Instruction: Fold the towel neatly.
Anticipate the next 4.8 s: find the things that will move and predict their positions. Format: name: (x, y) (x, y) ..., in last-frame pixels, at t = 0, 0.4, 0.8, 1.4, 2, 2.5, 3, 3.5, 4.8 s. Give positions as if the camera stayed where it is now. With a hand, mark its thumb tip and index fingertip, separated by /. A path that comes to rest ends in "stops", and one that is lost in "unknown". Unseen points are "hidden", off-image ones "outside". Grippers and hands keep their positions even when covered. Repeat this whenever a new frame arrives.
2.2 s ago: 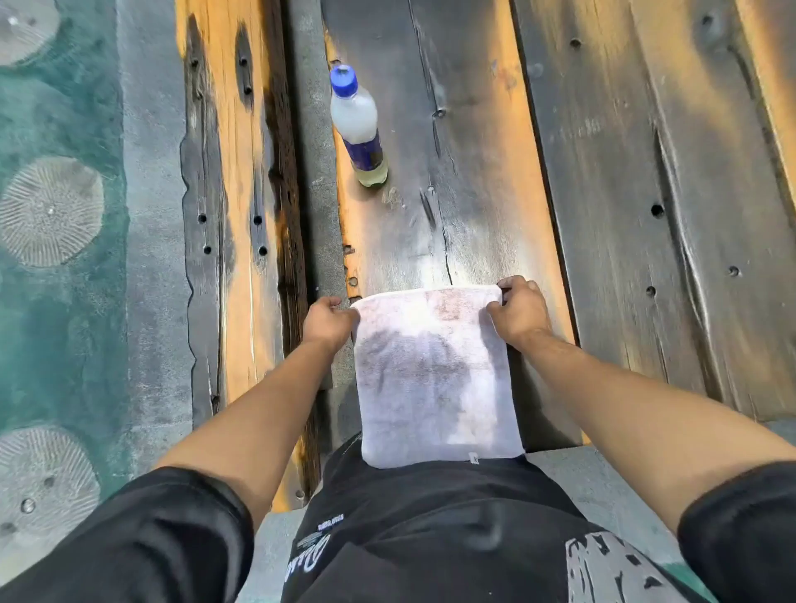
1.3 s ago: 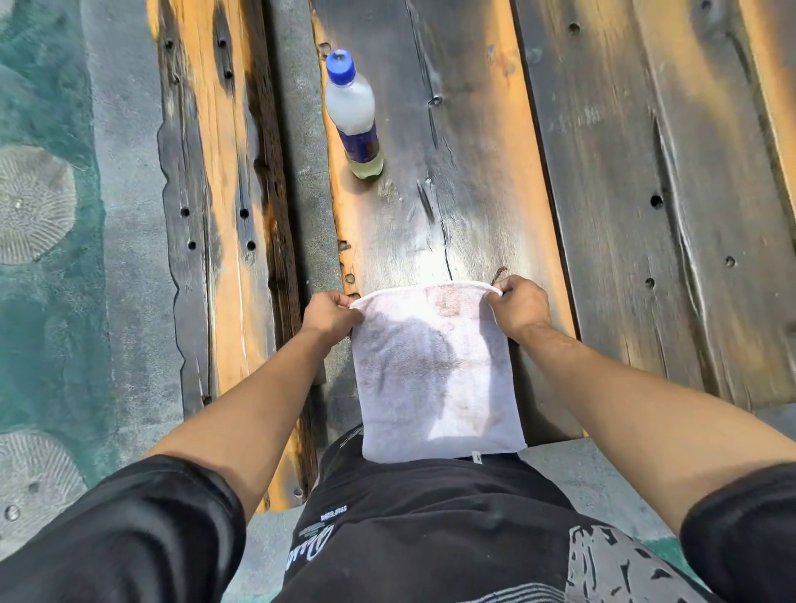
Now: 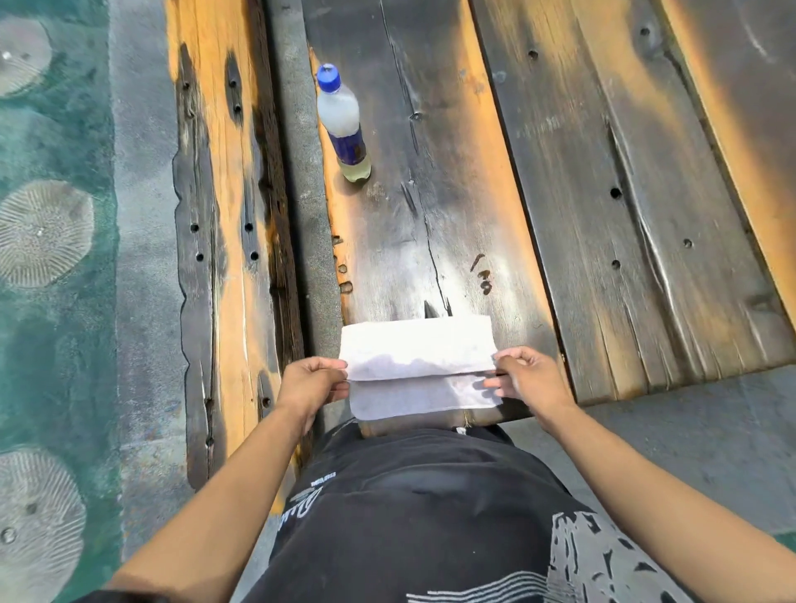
white towel: (420, 364) (422, 370) (423, 372) (423, 373) (422, 368) (432, 361) (444, 364) (462, 369) (459, 392)
left hand: (341, 378)/(343, 372) (351, 411)/(341, 399) (354, 421)/(345, 410) (355, 414)/(349, 406) (390, 391)/(384, 390) (369, 376)/(377, 360) (392, 336)/(392, 333) (471, 329)/(469, 327) (434, 393)/(437, 377)
right hand: (497, 364)/(492, 362) (500, 393)/(504, 380) (503, 404)/(507, 400) (503, 395)/(505, 394) (444, 388)/(445, 381) (413, 386)/(414, 385) (439, 385)/(437, 390) (496, 399)/(498, 402) (477, 409)/(474, 424)

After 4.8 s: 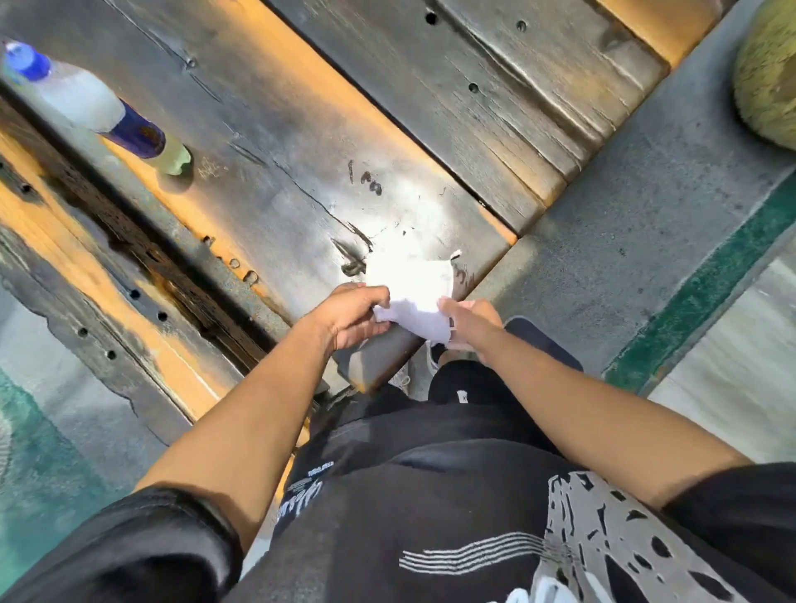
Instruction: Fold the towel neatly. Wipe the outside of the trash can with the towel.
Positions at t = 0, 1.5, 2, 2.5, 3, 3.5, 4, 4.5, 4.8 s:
white towel: (412, 295) (573, 561) (499, 511) (542, 487) (561, 448) (567, 419) (558, 415) (523, 393) (525, 400)
gray plastic trash can: hidden (532, 367) (532, 367) (532, 367) (532, 367) (522, 357) (511, 375) (503, 386) (503, 381)
left hand: (388, 311)/(384, 296) (547, 592)/(575, 586) (500, 517)/(494, 508) (523, 522)/(539, 512) (559, 416)/(558, 413) (564, 404)/(562, 394) (539, 378)/(535, 387) (531, 375)/(523, 383) (535, 375)/(524, 378)
right hand: (437, 298)/(445, 312) (566, 597)/(568, 554) (509, 551)/(506, 536) (537, 487)/(549, 468) (562, 441)/(563, 435) (567, 412)/(564, 409) (562, 414)/(554, 406) (520, 397)/(525, 391) (519, 402)/(525, 398)

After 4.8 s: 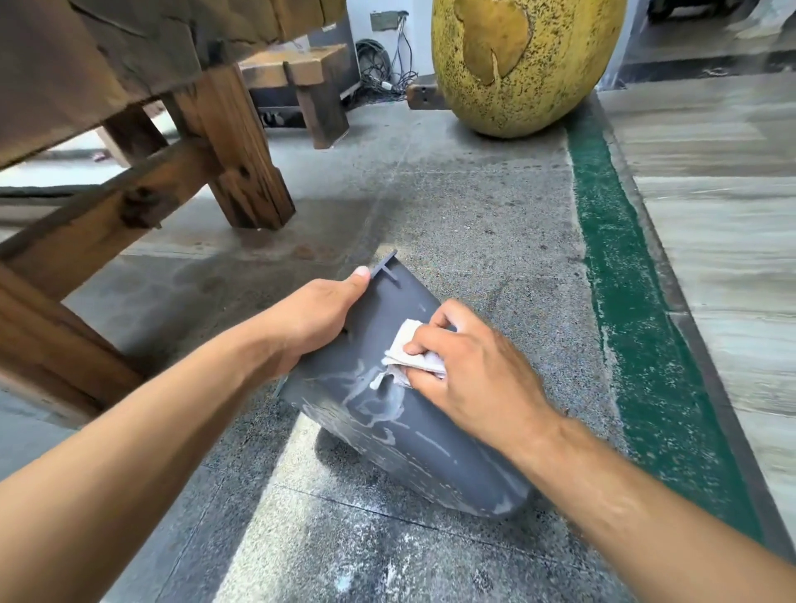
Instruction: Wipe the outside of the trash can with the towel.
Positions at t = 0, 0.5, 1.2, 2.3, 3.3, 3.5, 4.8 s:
white towel: (412, 353) (544, 469) (363, 313) (485, 354) (535, 449) (514, 388) (378, 516)
gray plastic trash can: (398, 404) (395, 390) (400, 414) (375, 419) (359, 433) (355, 443) (363, 440)
left hand: (372, 266)/(385, 321) (338, 276)/(353, 322) (350, 295)/(360, 337) (321, 271)/(342, 318) (309, 300)/(310, 338) (306, 296)/(291, 343) (308, 340)/(306, 341)
right hand: (401, 371)/(411, 351) (535, 484)/(536, 467) (355, 312)/(364, 296) (465, 336)/(466, 336) (520, 461)/(524, 431) (485, 389)/(488, 359) (379, 546)/(364, 507)

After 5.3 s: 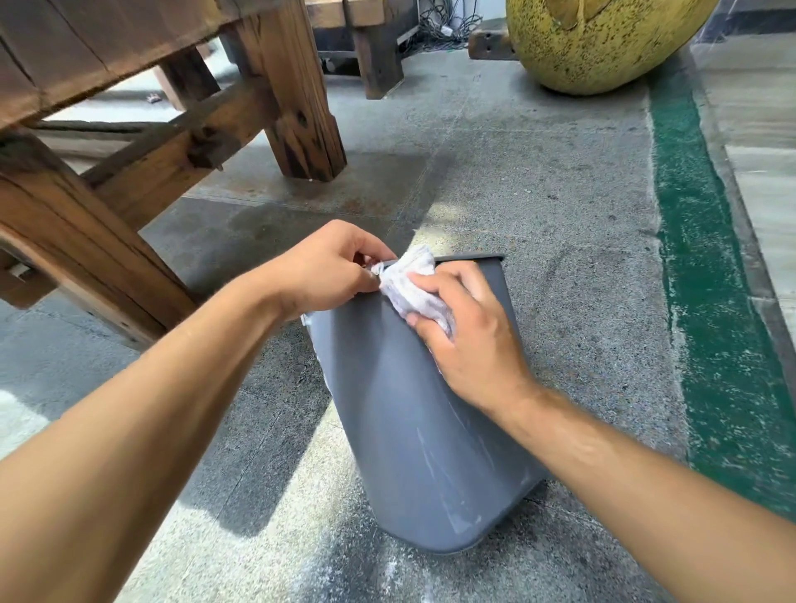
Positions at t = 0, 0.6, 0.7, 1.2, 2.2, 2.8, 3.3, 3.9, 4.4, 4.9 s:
white towel: (413, 287) (454, 538) (443, 446) (386, 317) (454, 308) (416, 381) (454, 552) (445, 345) (455, 531) (542, 492)
gray plastic trash can: (425, 400) (424, 392) (423, 390) (421, 403) (433, 400) (431, 401) (422, 397) (413, 402) (408, 395) (417, 397)
left hand: (375, 280)/(397, 282) (361, 282)/(387, 278) (369, 276)/(393, 272) (356, 292)/(392, 280) (403, 277)/(412, 274) (416, 285)/(395, 282) (397, 292)/(382, 292) (411, 297)/(392, 292) (408, 300)/(411, 286) (492, 277)/(437, 292)
right hand: (416, 321)/(413, 288) (489, 509)/(446, 514) (498, 447)/(445, 439) (432, 328)/(378, 306) (489, 309)/(439, 294) (457, 387)/(405, 376) (479, 529)/(441, 534) (477, 343)/(435, 327) (474, 531)/(440, 524) (552, 479)/(536, 470)

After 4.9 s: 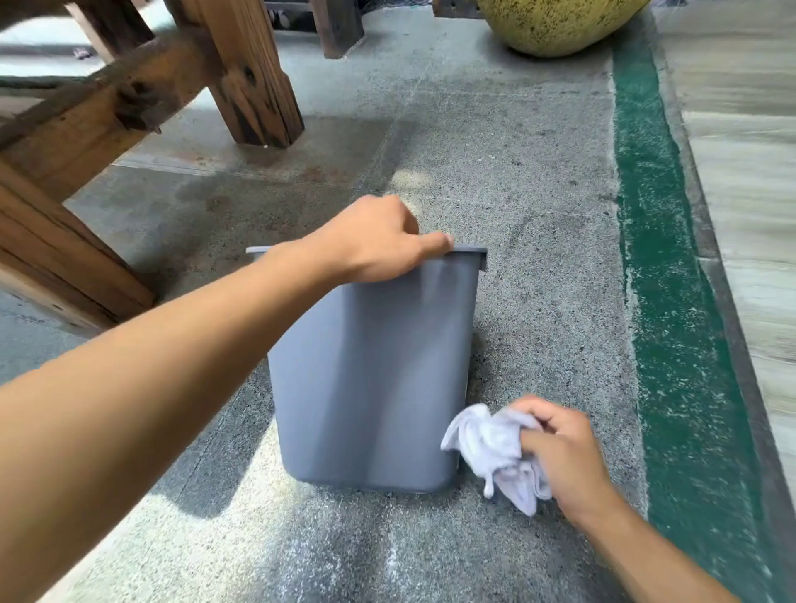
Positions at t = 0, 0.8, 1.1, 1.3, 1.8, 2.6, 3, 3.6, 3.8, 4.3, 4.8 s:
white towel: (499, 453) (508, 369) (503, 355) (515, 286) (383, 275) (412, 527) (469, 209) (440, 358) (446, 474) (478, 402) (363, 409)
gray plastic trash can: (371, 367) (384, 377) (381, 377) (410, 361) (427, 361) (405, 339) (409, 353) (394, 344) (385, 347) (383, 348) (356, 354)
left hand: (445, 238)/(389, 256) (525, 290)/(493, 299) (501, 272)/(448, 265) (472, 212)/(432, 236) (409, 194)/(381, 211) (403, 181)/(369, 225) (398, 191)/(360, 236) (368, 190)/(330, 223) (361, 190)/(333, 231) (384, 188)/(399, 184) (436, 209)/(383, 228)
right hand: (509, 439)/(493, 431) (517, 361)/(504, 334) (519, 332)/(507, 305) (529, 273)/(522, 237) (399, 284)/(381, 253) (429, 493)/(402, 504) (456, 217)/(463, 187) (424, 375)/(427, 346) (430, 486)/(425, 464) (458, 402)/(454, 380) (362, 414)/(351, 388)

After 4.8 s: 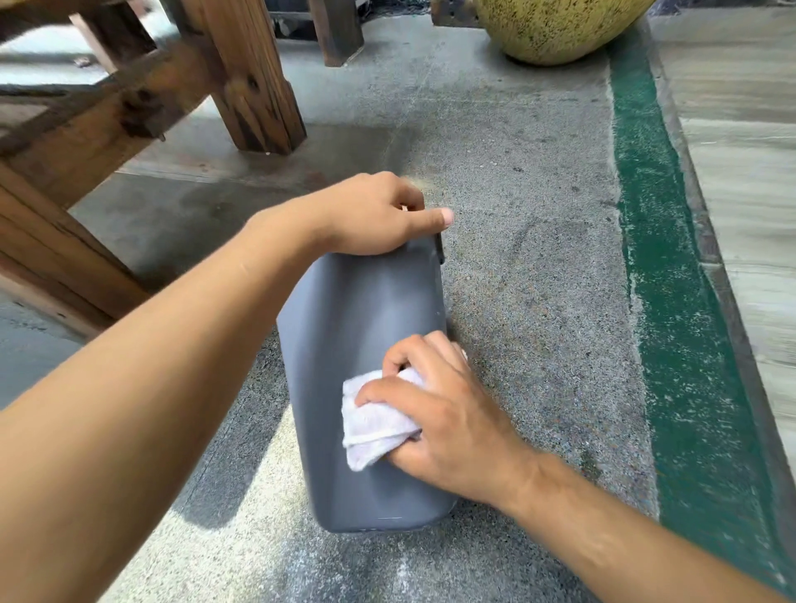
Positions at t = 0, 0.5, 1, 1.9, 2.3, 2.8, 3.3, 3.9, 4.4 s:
white towel: (379, 416) (423, 264) (353, 371) (447, 429) (411, 293) (391, 574) (403, 347) (452, 550) (445, 316)
gray plastic trash can: (371, 361) (356, 393) (333, 454) (373, 396) (418, 399) (419, 395) (428, 406) (420, 392) (402, 415)
left hand: (450, 216)/(398, 235) (409, 239)/(388, 246) (388, 304)/(353, 302) (374, 247)/(336, 261) (367, 261)/(364, 270) (378, 285)/(361, 276) (395, 277)/(394, 272) (363, 275)/(367, 274) (430, 255)/(369, 266)
right hand: (378, 421)/(367, 395) (417, 275)/(404, 243) (356, 382)/(336, 346) (439, 420)/(433, 389) (429, 304)/(394, 273) (398, 585)/(388, 591) (414, 347)/(388, 316) outside/(439, 596) (446, 321)/(426, 295)

